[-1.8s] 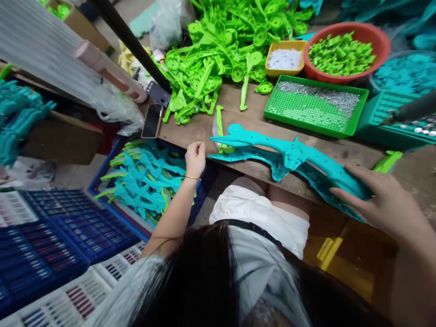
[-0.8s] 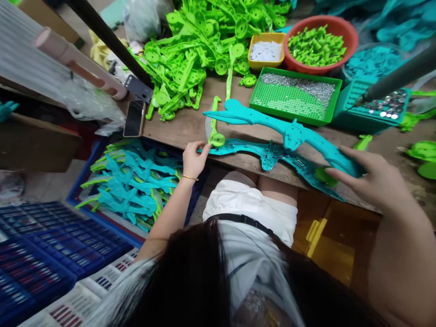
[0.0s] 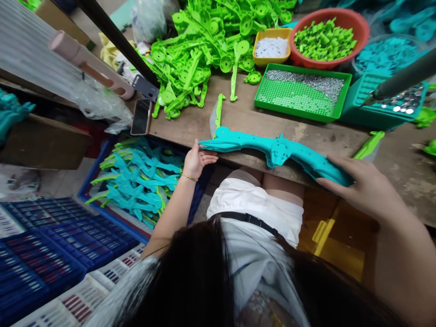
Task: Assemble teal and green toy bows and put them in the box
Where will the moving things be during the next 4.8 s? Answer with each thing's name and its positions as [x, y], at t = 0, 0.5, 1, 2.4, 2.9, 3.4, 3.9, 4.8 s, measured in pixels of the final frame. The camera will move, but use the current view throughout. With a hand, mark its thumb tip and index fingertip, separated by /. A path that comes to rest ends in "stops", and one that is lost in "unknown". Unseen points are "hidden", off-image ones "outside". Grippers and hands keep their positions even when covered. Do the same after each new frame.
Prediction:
teal bow cover shell: [279, 150] [276, 150] [278, 150] [288, 144] [296, 141] [308, 139] [313, 135] [313, 146]
teal bow base with green limbs: [272, 159] [272, 156] [273, 154] [269, 150] [271, 152] [282, 150] [295, 141] [283, 155]
left hand: [197, 136]/[209, 146] [207, 140]/[209, 146] [207, 140]/[211, 145] [341, 187]/[320, 173] [341, 177]/[322, 162] [349, 181]/[326, 164] [340, 183]/[320, 164] [374, 164]/[342, 158]
right hand: [320, 179]/[325, 158] [311, 180]/[319, 156] [321, 169]/[317, 154] [373, 171]/[364, 172] [362, 185]/[344, 189] [361, 194]/[346, 188] [352, 197]/[342, 188] [370, 171]/[343, 169]

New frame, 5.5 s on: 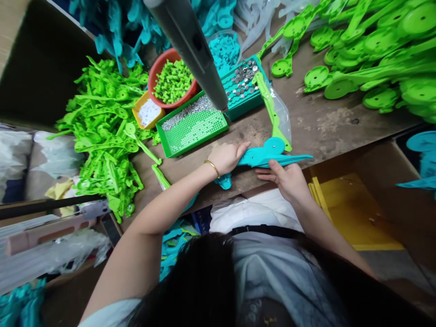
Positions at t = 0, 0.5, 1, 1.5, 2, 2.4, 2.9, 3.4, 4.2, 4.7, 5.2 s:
teal bow cover shell: [222, 175] [226, 168] [231, 169] [234, 168] [236, 176] [236, 175] [228, 171] [222, 173] [217, 174] stops
teal bow base with green limbs: [224, 181] [228, 173] [233, 174] [236, 174] [239, 182] [238, 181] [230, 177] [223, 178] [218, 178] stops
grey electric screwdriver: [189, 44] [189, 44] [189, 44] [189, 44] [189, 44] [189, 44] [189, 44] [148, 100] [113, 170] [112, 112] [133, 122]
left hand: [248, 145]/[238, 157] [216, 160]/[212, 169] [221, 164]/[215, 173] [207, 171]/[205, 178] [214, 173]/[211, 180] [213, 175]/[210, 181] [202, 173]/[200, 183] [190, 167]/[194, 171] [160, 175]/[159, 173] [164, 168]/[156, 166] [166, 158]/[165, 160]
right hand: [269, 160]/[264, 159] [282, 153]/[281, 155] [233, 173]/[238, 177] [234, 176]/[235, 181] [190, 218]/[198, 215] [179, 219]/[185, 217] [225, 102]/[235, 36] [151, 118]/[157, 97] [88, 159]/[109, 138] [129, 133]/[122, 106] [128, 132]/[138, 126]

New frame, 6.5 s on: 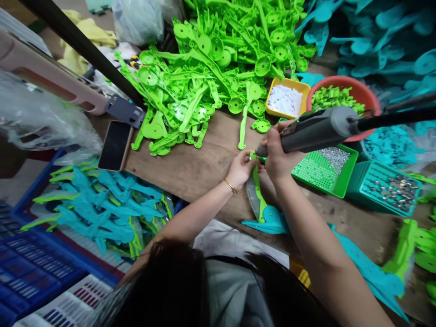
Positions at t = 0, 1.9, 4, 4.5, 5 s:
grey electric screwdriver: [315, 132] [350, 178] [345, 229] [371, 234] [358, 232]
left hand: [266, 157]/[257, 155] [263, 186]/[249, 172] [265, 194]/[256, 186] stops
right hand: [272, 126]/[280, 124] [312, 157]/[323, 145] [281, 207]/[296, 190] [314, 207]/[332, 195] [297, 205]/[317, 196]

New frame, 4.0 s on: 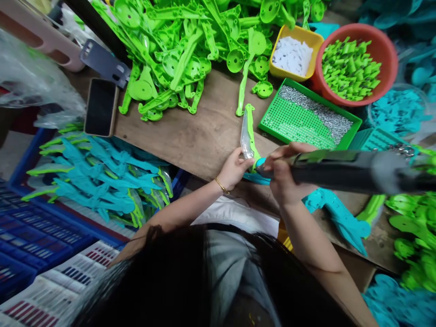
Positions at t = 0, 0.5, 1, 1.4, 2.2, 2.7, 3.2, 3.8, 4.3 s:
grey electric screwdriver: [341, 171] [367, 170] [354, 172] [366, 151] [329, 205] [321, 196] [431, 131] [382, 118] outside
left hand: [261, 159]/[253, 153] [261, 159]/[252, 153] [262, 158]/[252, 152] [260, 156]/[250, 152] [248, 175]/[241, 168] [248, 174]/[237, 167] [249, 177]/[238, 168] [257, 173]/[256, 164] [271, 187]/[268, 157]
right hand: [277, 161]/[294, 145] [311, 156]/[331, 144] [293, 158]/[315, 147] [301, 143]/[314, 136] [274, 185]/[296, 177] [262, 180]/[279, 171] [377, 110]/[384, 114] [354, 98]/[356, 102] [366, 166]/[384, 157]

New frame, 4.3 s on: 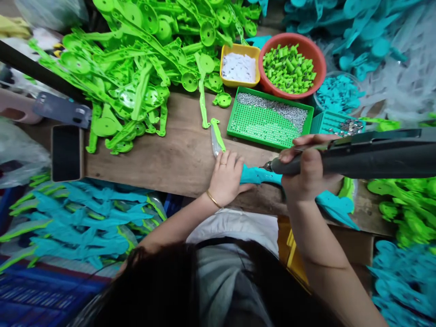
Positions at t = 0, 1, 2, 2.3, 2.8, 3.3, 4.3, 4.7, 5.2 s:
teal bow cover shell: [296, 182] [296, 182] [296, 182] [296, 182] [282, 176] [280, 176] [289, 178] stops
teal bow base with green limbs: [296, 185] [296, 185] [296, 185] [296, 185] [282, 180] [280, 179] [288, 182] stops
grey electric screwdriver: [361, 157] [389, 167] [313, 175] [305, 164] [331, 166] [330, 159] [350, 170] [343, 162] [402, 209]
left hand: [254, 186]/[243, 159] [256, 143]/[257, 138] [249, 182]/[244, 167] [248, 183]/[241, 167] [255, 178]/[249, 166] [255, 176]/[248, 165] [280, 196]/[276, 165] stops
right hand: [306, 152]/[317, 141] [353, 157]/[361, 146] [263, 173]/[274, 161] [263, 161]/[276, 150] [282, 160]/[295, 152] [285, 155]/[300, 144] [299, 160]/[314, 150] [299, 154]/[312, 146] [344, 193]/[355, 184]

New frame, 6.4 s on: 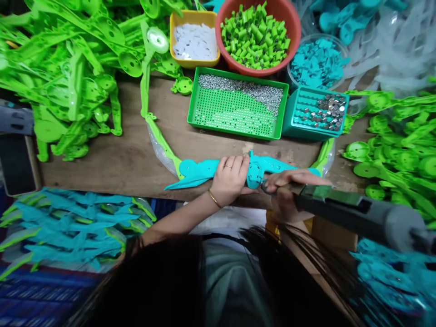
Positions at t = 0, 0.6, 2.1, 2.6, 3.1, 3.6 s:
grey electric screwdriver: [347, 211] [384, 183] [372, 166] [401, 196] [388, 177] outside
left hand: [259, 187]/[247, 157] [246, 193]/[237, 158] [247, 193]/[236, 159] [258, 174]/[249, 156] [257, 175]/[250, 158] [258, 175]/[253, 156]
right hand: [275, 189]/[297, 177] [315, 163]/[323, 156] [314, 159]/[328, 146] [323, 176]/[336, 167] [322, 166]/[343, 152] [384, 183]/[402, 174]

